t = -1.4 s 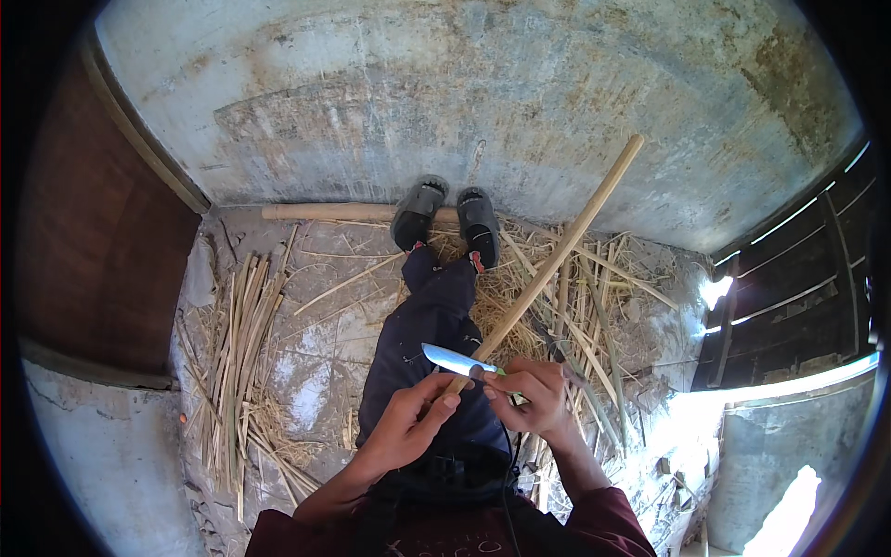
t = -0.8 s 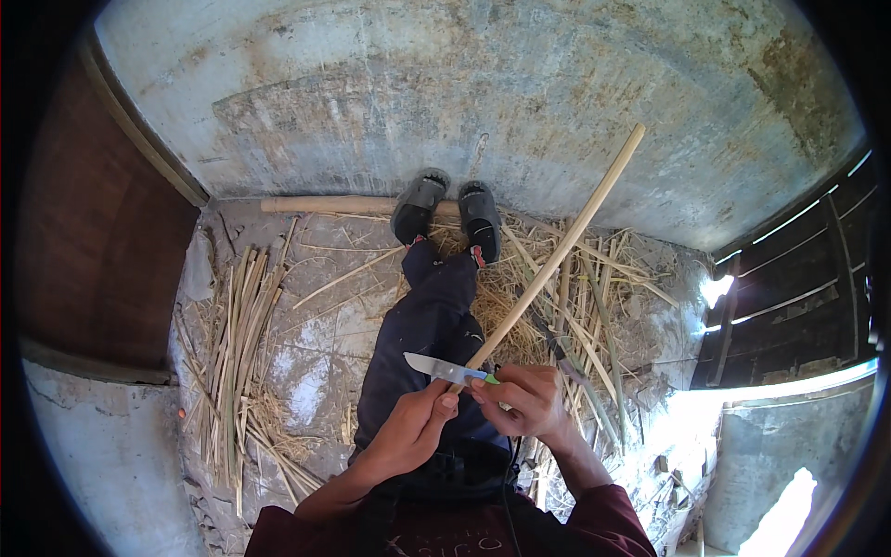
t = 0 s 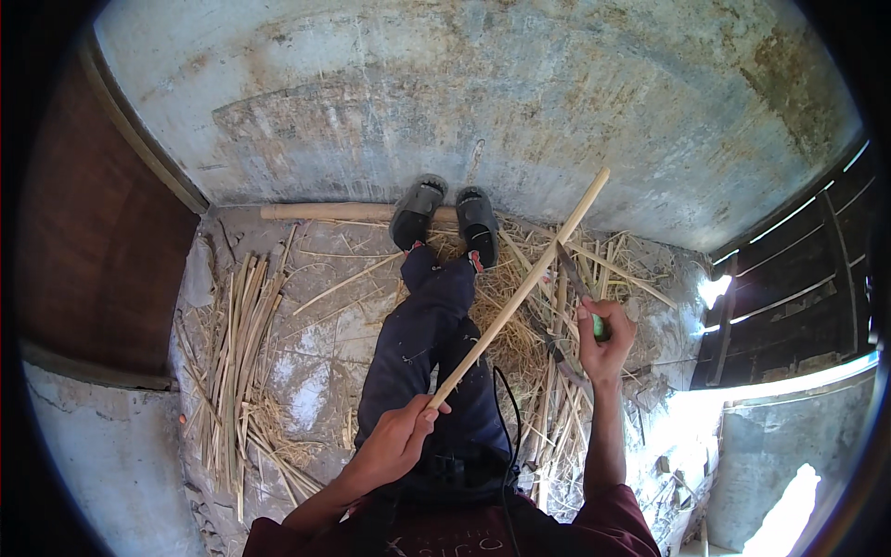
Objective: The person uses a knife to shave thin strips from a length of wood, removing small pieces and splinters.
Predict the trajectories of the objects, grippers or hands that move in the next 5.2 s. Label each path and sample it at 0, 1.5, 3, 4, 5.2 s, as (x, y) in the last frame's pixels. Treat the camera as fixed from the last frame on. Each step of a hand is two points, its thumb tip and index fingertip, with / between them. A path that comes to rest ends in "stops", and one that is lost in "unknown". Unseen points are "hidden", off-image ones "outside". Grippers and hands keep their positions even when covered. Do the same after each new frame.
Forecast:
long bamboo slat: (511, 306) (522, 282) (510, 279) (505, 297) (523, 304)
green-handled knife: (582, 290) (456, 372) (453, 373) (591, 320) (457, 371)
left hand: (433, 409)/(444, 408) (449, 390)/(451, 381) (444, 380)/(449, 402) (428, 388)/(421, 411) (463, 402)/(457, 381)
right hand: (580, 308)/(583, 313) (476, 387)/(478, 388) (467, 390)/(467, 383) (584, 322)/(582, 326) (473, 390)/(469, 379)

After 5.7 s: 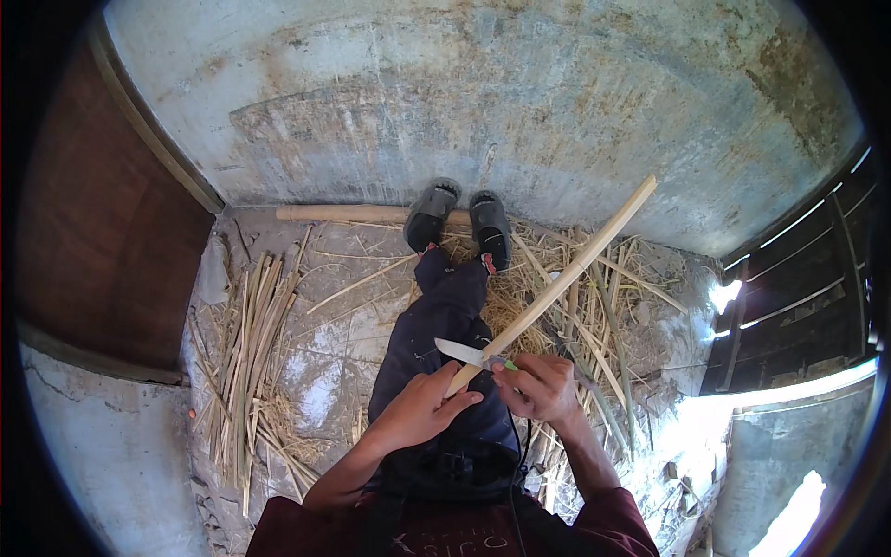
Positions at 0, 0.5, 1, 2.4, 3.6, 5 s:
long bamboo slat: (546, 298) (508, 303) (498, 287) (519, 295) (541, 297) (526, 301)
green-handled knife: (483, 359) (603, 310) (535, 336) (541, 323) (514, 338) (531, 326)
left hand: (481, 397)/(466, 381) (453, 401)/(434, 389) (431, 370)/(430, 384) (439, 379)/(438, 385) (452, 392)/(444, 393) (437, 394)/(438, 408)
right hand: (503, 378)/(496, 368) (589, 326)/(591, 324) (536, 348)/(540, 345) (542, 338)/(546, 337) (530, 353)/(532, 355) (539, 341)/(544, 342)

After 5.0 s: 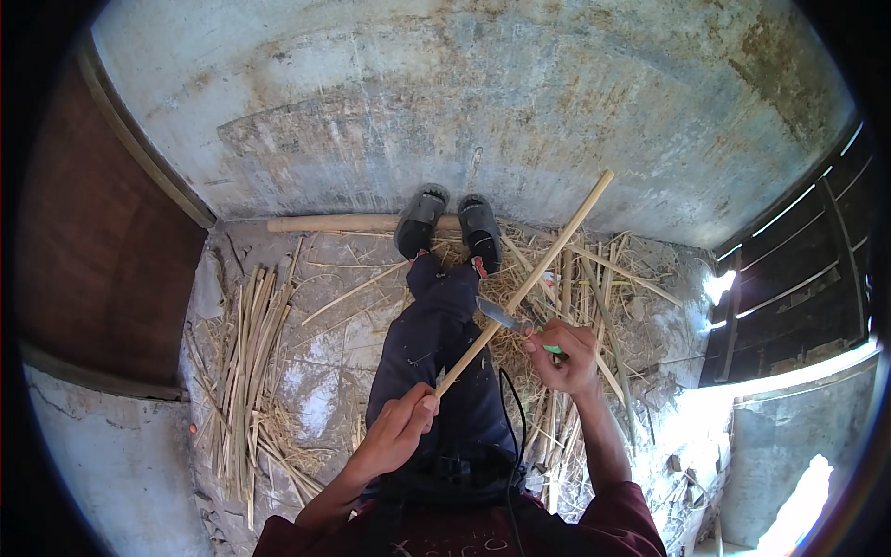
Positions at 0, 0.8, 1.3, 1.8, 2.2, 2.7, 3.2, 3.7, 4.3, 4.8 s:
long bamboo slat: (514, 302) (520, 308) (512, 314) (494, 326) (500, 318) (514, 294) (518, 294) stops
green-handled knife: (521, 327) (528, 316) (547, 291) (594, 266) (545, 297) (479, 349) (475, 357) (464, 369) (471, 365) (489, 353)
left hand: (430, 398)/(432, 413) (430, 403)/(429, 411) (426, 410)/(426, 415) (416, 410)/(415, 415) (421, 397)/(425, 418) (438, 384)/(449, 409) (448, 389)/(451, 409) (452, 390)/(457, 403) (453, 395)/(450, 408) (449, 392)/(445, 409)
right hand: (529, 342)/(534, 342) (536, 333)/(539, 331) (559, 302)/(563, 304) (593, 277)/(595, 273) (545, 314)/(549, 305) (488, 369)/(491, 360) (490, 374)/(489, 366) (483, 387)/(476, 378) (489, 382)/(486, 377) (509, 368)/(504, 363)

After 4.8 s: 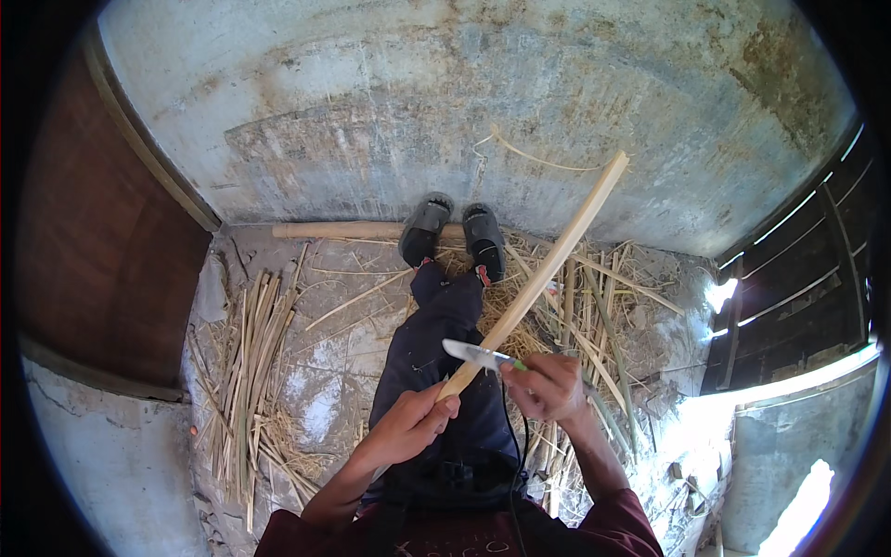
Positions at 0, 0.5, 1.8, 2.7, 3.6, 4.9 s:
long bamboo slat: (525, 299) (489, 320) (494, 325) (489, 358) (510, 306) (493, 314)
green-handled knife: (493, 359) (628, 282) (535, 322) (631, 261) (464, 373) (538, 320)
left hand: (453, 398)/(449, 415) (426, 417)/(423, 436) (440, 415)/(435, 425) (424, 443)/(415, 459) (451, 402)/(443, 406) (439, 410)/(440, 421)
right hand: (512, 375)/(507, 369) (625, 299)/(623, 302) (538, 336)/(540, 335) (623, 266)/(623, 272) (479, 387)/(480, 383) (537, 338)/(540, 333)

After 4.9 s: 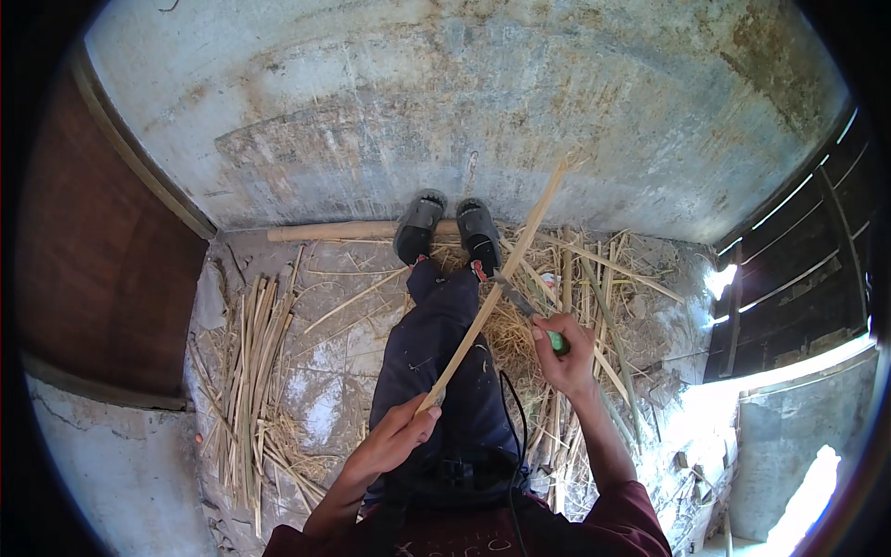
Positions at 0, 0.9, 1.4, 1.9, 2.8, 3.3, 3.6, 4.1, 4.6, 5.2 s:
long bamboo slat: (486, 309) (513, 291) (530, 284) (530, 284) (508, 279) (511, 277) (537, 290) (537, 280) (533, 287) (542, 290)
green-handled knife: (532, 313) (466, 373) (465, 382) (458, 385) (457, 384) (455, 384) (458, 382) (455, 383) (458, 376) (457, 374)
left hand: (435, 408)/(437, 419) (451, 384)/(451, 386) (455, 387)/(462, 384) (452, 392)/(456, 390) (448, 386)/(464, 405) (448, 386)/(445, 416) (449, 387)/(440, 415) (448, 391)/(449, 413) (449, 383)/(447, 401) (448, 379)/(452, 397)
right hand: (532, 332)/(535, 327) (476, 390)/(484, 375) (474, 400)/(482, 389) (469, 405)/(477, 399) (471, 404)/(479, 403) (471, 404)/(481, 404) (476, 401)/(484, 400) (472, 402)/(483, 404) (472, 397)/(489, 403) (475, 398)/(477, 394)

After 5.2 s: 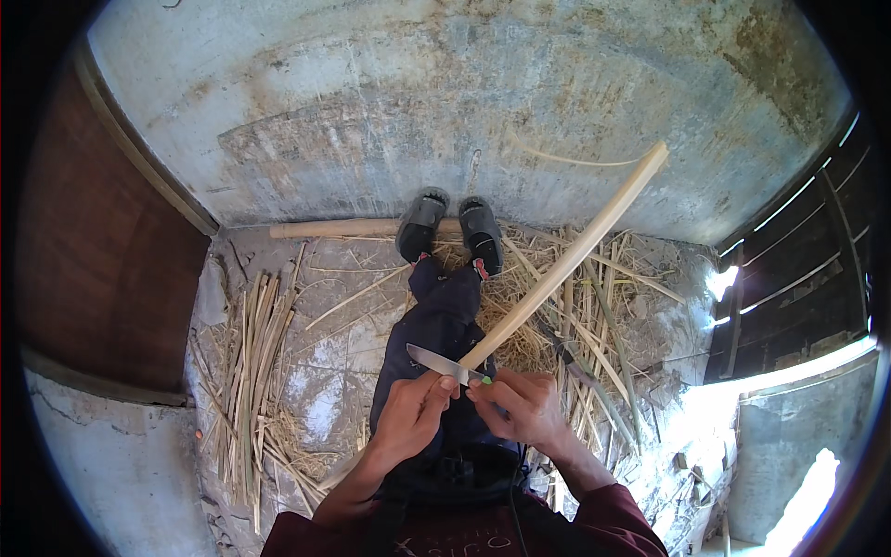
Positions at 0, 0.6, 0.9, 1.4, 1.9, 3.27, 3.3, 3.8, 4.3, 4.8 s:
long bamboo slat: (544, 288) (541, 290) (542, 296) (543, 311) (475, 318) (543, 293) (542, 293) (519, 302) (532, 300) (541, 303)
green-handled knife: (458, 370) (460, 366) (463, 367) (474, 371) (600, 290) (480, 364) (486, 361) (548, 325) (468, 370) (466, 383)
left hand: (449, 375)/(453, 394) (451, 374)/(447, 394) (454, 374)/(445, 393) (456, 379)/(445, 395) (410, 385)/(407, 409) (449, 385)/(458, 388) (448, 385)/(457, 389) (439, 391)/(442, 392) (457, 394)/(450, 384) (457, 397)/(455, 392)
right hand: (476, 395)/(478, 391) (474, 390)/(484, 392) (480, 390)/(486, 391) (491, 390)/(497, 390) (598, 311)/(602, 311) (489, 386)/(499, 382) (493, 381)/(503, 379) (546, 340)/(555, 343) (478, 392)/(486, 387) (479, 399)/(489, 399)

